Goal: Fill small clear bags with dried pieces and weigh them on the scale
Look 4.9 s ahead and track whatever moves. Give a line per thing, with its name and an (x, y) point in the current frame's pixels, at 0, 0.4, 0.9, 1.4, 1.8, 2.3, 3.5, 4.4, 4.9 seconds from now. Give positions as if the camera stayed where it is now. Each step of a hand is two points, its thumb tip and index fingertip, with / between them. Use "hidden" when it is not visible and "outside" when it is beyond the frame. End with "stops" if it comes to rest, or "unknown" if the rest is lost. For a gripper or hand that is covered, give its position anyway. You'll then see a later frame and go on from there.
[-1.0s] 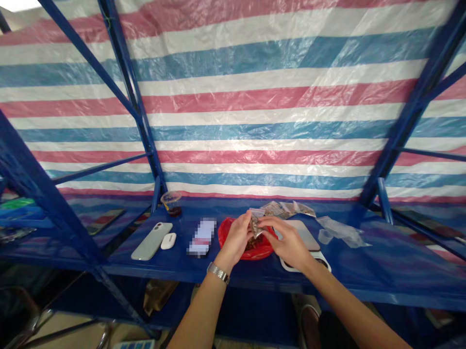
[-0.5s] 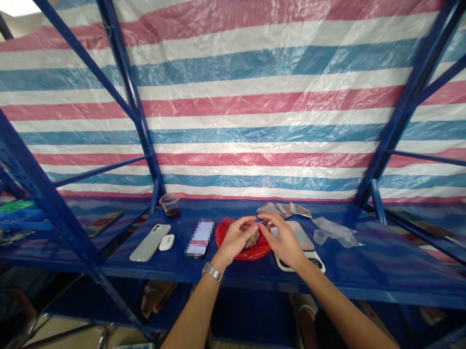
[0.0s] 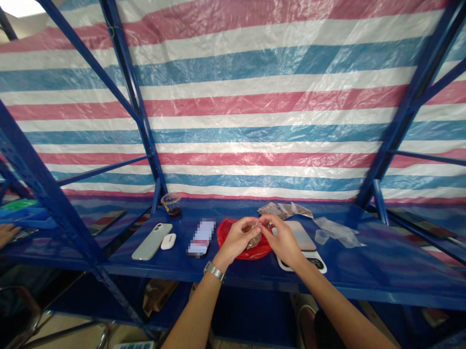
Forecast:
small clear bag: (254, 236) (253, 233) (252, 234) (257, 229) (255, 233) (252, 221) stops
left hand: (263, 228)/(261, 222) (256, 222)/(259, 227) (249, 224)/(254, 230) (259, 221)/(258, 224) (253, 223)/(256, 229) (245, 216)/(251, 219) (253, 237)/(251, 216) (253, 235)/(250, 214) (252, 232)/(251, 216)
right hand: (261, 225)/(259, 224) (260, 224)/(259, 225) (253, 230)/(252, 233) (256, 225)/(258, 233) (255, 224)/(257, 230) (260, 215)/(259, 217) (258, 218)/(262, 208) (257, 218)/(256, 209) (260, 217)/(258, 210)

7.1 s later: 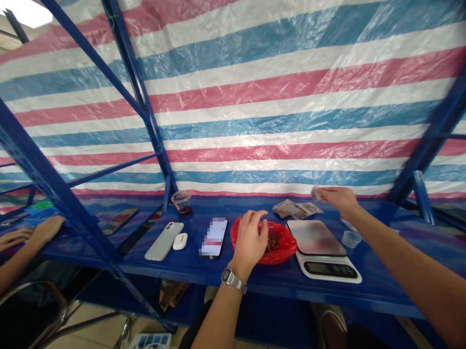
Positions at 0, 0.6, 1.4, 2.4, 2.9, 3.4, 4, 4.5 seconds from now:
small clear bag: hidden (292, 234) (280, 229) (277, 229) (279, 229) (293, 226) (362, 229) hidden
left hand: (265, 221)/(270, 214) (276, 222)/(274, 229) (257, 219)/(262, 216) (264, 234)/(266, 214) (266, 233)/(268, 214) (266, 231)/(267, 209) (265, 222)/(266, 206) (241, 232)/(242, 222)

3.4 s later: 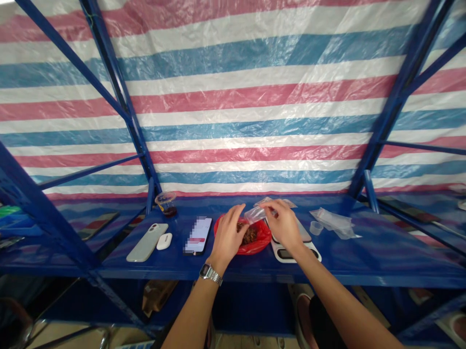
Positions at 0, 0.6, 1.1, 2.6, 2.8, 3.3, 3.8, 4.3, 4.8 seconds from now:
small clear bag: (255, 213) (322, 219) hidden hidden hidden hidden hidden hidden hidden
small clear bag: hidden hidden (277, 218) (258, 217) (254, 220) (256, 222) (253, 213) (247, 218) (242, 211)
left hand: (245, 225)/(246, 206) (244, 217)/(245, 203) (223, 228)/(224, 220) (262, 227)/(257, 206) (262, 223)/(257, 206) (254, 215)/(254, 212) (242, 211)/(247, 205) (243, 229)/(245, 207) (238, 220)/(240, 203)
right hand: (269, 206)/(262, 205) (343, 228)/(326, 219) (272, 216)/(268, 215) (260, 211)/(258, 213) (257, 217)/(255, 218) (255, 221)/(254, 225) (261, 206)/(261, 206) (253, 209)/(250, 208) (246, 209)/(243, 199)

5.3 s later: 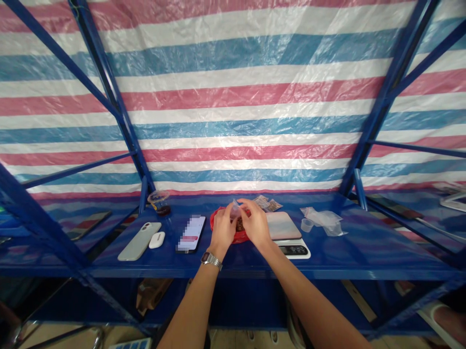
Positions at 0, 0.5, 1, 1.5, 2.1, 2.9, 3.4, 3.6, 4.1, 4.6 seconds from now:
small clear bag: (235, 210) (236, 211) (247, 202) (314, 217) hidden hidden hidden hidden hidden hidden
small clear bag: hidden hidden hidden hidden (269, 203) (248, 215) (247, 217) (247, 215) (243, 213) (241, 209)
left hand: (235, 218)/(234, 203) (233, 217)/(234, 203) (238, 217)/(237, 198) (234, 214)/(233, 196) (239, 216)/(242, 206) (250, 214)/(251, 215) (246, 214)/(249, 219) (241, 213)/(242, 219) (230, 209)/(232, 206) (241, 220)/(240, 203)
right hand: (242, 208)/(237, 201) (244, 210)/(238, 203) (258, 203)/(251, 198) (330, 224)/(325, 215) (269, 201)/(269, 202) (247, 219)/(247, 221) (248, 216)/(248, 221) (252, 210)/(252, 215) (252, 207)/(256, 205) (245, 211)/(248, 203)

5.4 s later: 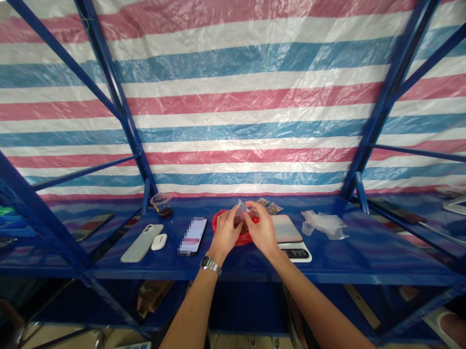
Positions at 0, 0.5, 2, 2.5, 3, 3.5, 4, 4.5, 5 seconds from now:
small clear bag: (241, 211) (242, 212) (313, 220) hidden hidden hidden hidden hidden hidden
small clear bag: (274, 208) (274, 208) (274, 208) (274, 208) (266, 209) (261, 198) (252, 223) (249, 216) (248, 212)
left hand: (240, 222)/(240, 206) (236, 222)/(241, 205) (234, 214)/(236, 200) (228, 214)/(233, 202) (228, 216)/(234, 206) (244, 215)/(248, 214) (252, 215)/(251, 220) (245, 216)/(243, 222) (232, 215)/(233, 212)
right hand: (247, 211)/(245, 205) (250, 211)/(245, 207) (327, 226)/(315, 217) (308, 205)/(302, 200) (265, 214)/(267, 211) (271, 197)/(272, 201) (253, 220)/(249, 222) (254, 209)/(253, 211) (251, 208)/(255, 204)

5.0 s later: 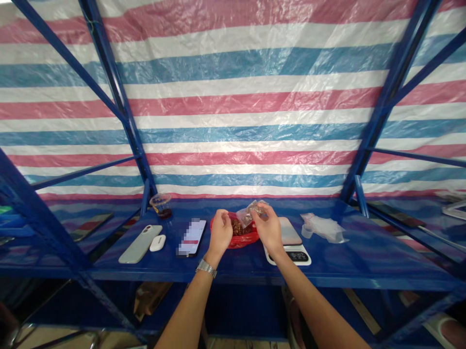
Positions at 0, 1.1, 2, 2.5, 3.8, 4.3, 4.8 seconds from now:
small clear bag: (259, 205) (259, 205) (259, 205) (259, 205) (255, 207) (260, 204) (251, 212)
left hand: (232, 217)/(233, 214) (239, 225)/(239, 204) (235, 221)/(239, 205) (243, 224)/(247, 206) (241, 223)/(250, 217) (238, 216)/(245, 214) (247, 213)/(247, 218)
right hand: (251, 210)/(255, 206) (247, 214)/(244, 207) (251, 214)/(246, 210) (266, 216)/(259, 213) (252, 210)/(254, 212) (258, 199)/(257, 205) (246, 218)/(246, 222)

